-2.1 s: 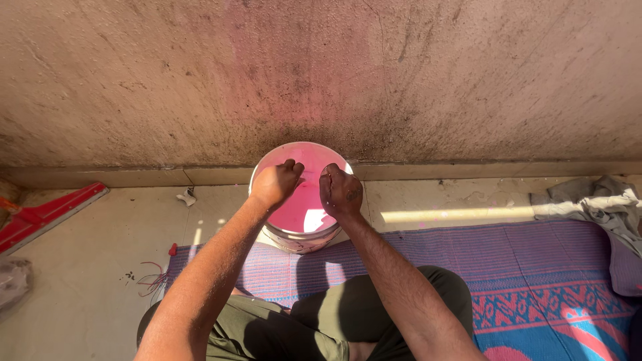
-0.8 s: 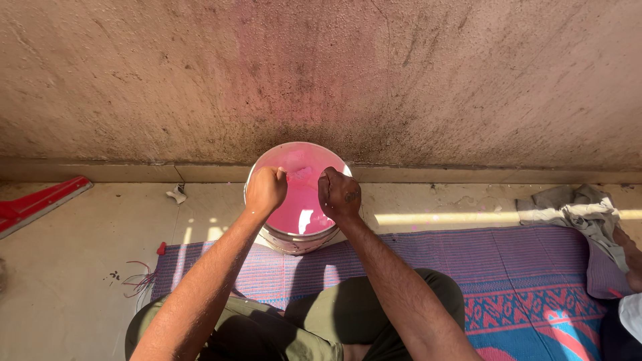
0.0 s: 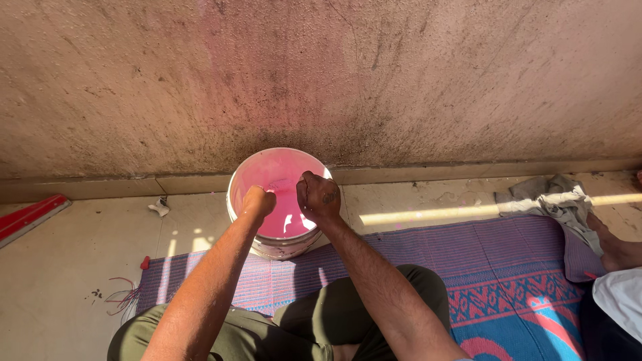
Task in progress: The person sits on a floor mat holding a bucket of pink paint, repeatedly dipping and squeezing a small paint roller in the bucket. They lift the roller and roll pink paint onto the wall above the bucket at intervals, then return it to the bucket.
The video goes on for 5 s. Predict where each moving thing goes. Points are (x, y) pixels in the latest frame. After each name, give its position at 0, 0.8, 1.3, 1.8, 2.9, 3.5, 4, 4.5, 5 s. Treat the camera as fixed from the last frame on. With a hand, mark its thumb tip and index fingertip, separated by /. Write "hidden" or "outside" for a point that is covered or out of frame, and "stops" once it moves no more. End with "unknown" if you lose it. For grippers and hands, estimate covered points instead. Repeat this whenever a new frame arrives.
small paint roller with red handle: (272, 192) (280, 193) (273, 182) (279, 189) (277, 179) (278, 182) (265, 95) (261, 46) hidden
left hand: (272, 194)/(268, 192) (288, 194)/(285, 195) (281, 185)/(284, 192) (288, 195)/(288, 200) (280, 179)/(285, 193) (281, 188)/(288, 194) (270, 119)/(279, 120) (265, 78)/(250, 54) outside

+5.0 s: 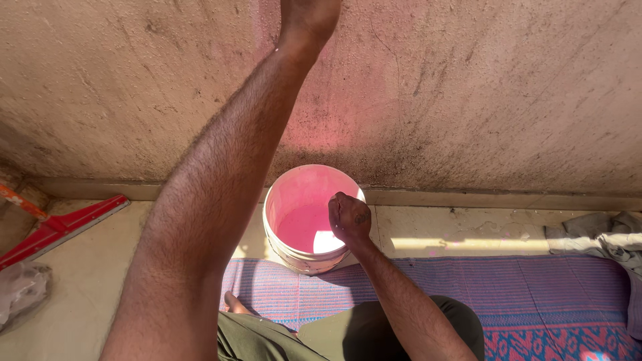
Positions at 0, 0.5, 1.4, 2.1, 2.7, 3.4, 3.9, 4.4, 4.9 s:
small paint roller with red handle: hidden hidden (313, 141) (332, 22) (330, 86) (328, 145) (335, 88) (321, 55) (305, 18)
left hand: outside outside (318, 162)/(316, 164) (338, 27)/(331, 34) outside (333, 167)/(325, 170) (336, 112)/(327, 113) outside (306, 38)/(297, 53)
right hand: (331, 193)/(333, 203) (332, 193)/(333, 203) (332, 192)/(337, 206) (328, 194)/(334, 209) (327, 193)/(333, 209) (323, 206)/(331, 206) (324, 196)/(334, 209) stops

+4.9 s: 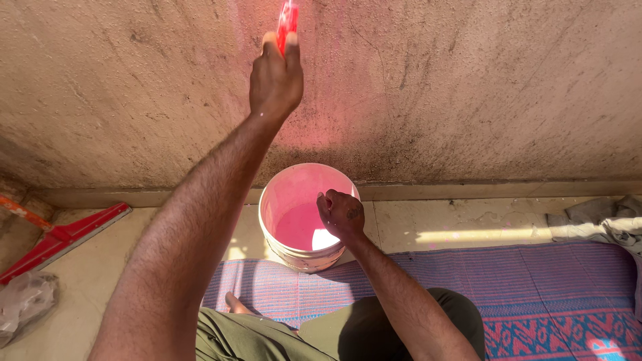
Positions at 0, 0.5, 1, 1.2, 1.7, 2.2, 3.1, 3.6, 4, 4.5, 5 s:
small paint roller with red handle: (289, 18) (228, 137) (278, 117) (319, 110) (302, 120) (227, 139) (337, 138) (269, 134) (197, 131) (274, 119) (373, 86)
left hand: (290, 38)/(284, 54) (223, 154)/(210, 157) (263, 134)/(247, 132) (303, 123)/(287, 121) (286, 135)/(271, 130) (213, 154)/(196, 150) (321, 146)/(310, 138) (253, 144)/(240, 137) (186, 145)/(166, 140) (260, 134)/(243, 130) (355, 101)/(336, 97)
right hand: (319, 195)/(329, 210) (323, 195)/(333, 209) (322, 195)/(332, 211) (321, 195)/(331, 211) (322, 195)/(331, 210) (332, 189)/(340, 206) (318, 200)/(330, 213) stops

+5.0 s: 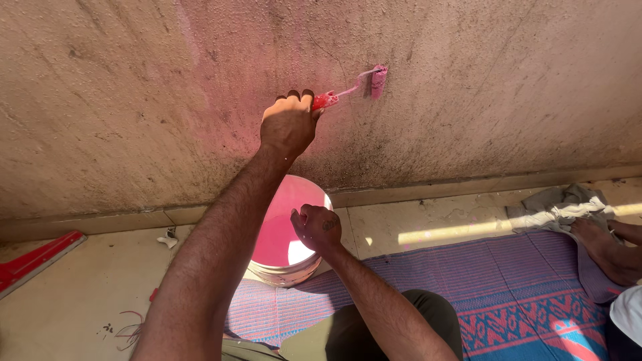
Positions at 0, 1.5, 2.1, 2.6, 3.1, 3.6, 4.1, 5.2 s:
small paint roller with red handle: (339, 95) outside outside (227, 62) outside hidden hidden (180, 20)
left hand: (322, 111)/(303, 107) outside/(231, 9) outside (233, 91)/(234, 104) outside outside outside (197, 40)/(162, 32)

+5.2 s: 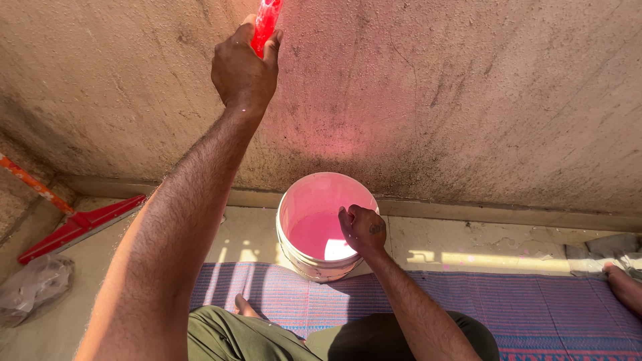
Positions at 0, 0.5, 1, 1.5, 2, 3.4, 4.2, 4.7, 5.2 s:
small paint roller with red handle: (268, 16) (264, 43) (259, 69) (261, 91) (269, 44) (343, 115) (298, 9) (301, 119) (300, 151)
left hand: (279, 35)/(250, 26) (273, 66)/(252, 57) (266, 100)/(251, 86) (268, 115)/(261, 118) (273, 61)/(264, 60) (348, 135)/(345, 147) outside/(314, 14) (306, 137)/(296, 149) (301, 170)/(297, 182)

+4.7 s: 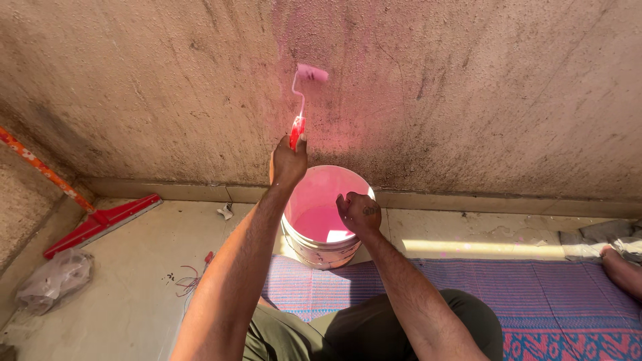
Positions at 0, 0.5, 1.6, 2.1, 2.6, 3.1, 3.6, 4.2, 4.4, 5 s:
small paint roller with red handle: (301, 115) (301, 145) (326, 157) (334, 145) (361, 35) (448, 83) (407, 84) (348, 117) (377, 126) (391, 132)
left hand: (305, 131)/(297, 143) (302, 162)/(299, 175) (324, 185)/(318, 170) (321, 190)/(315, 172) (316, 198)/(316, 187) (315, 199)/(311, 181) stops
right hand: (335, 192)/(346, 206) (342, 198)/(351, 214) (338, 182)/(340, 179) (333, 164)/(335, 170) (362, 52)/(378, 40) (459, 101)/(478, 91) (419, 101)/(434, 87) (360, 134)/(370, 118) (389, 141)/(400, 127) (404, 149)/(416, 133)

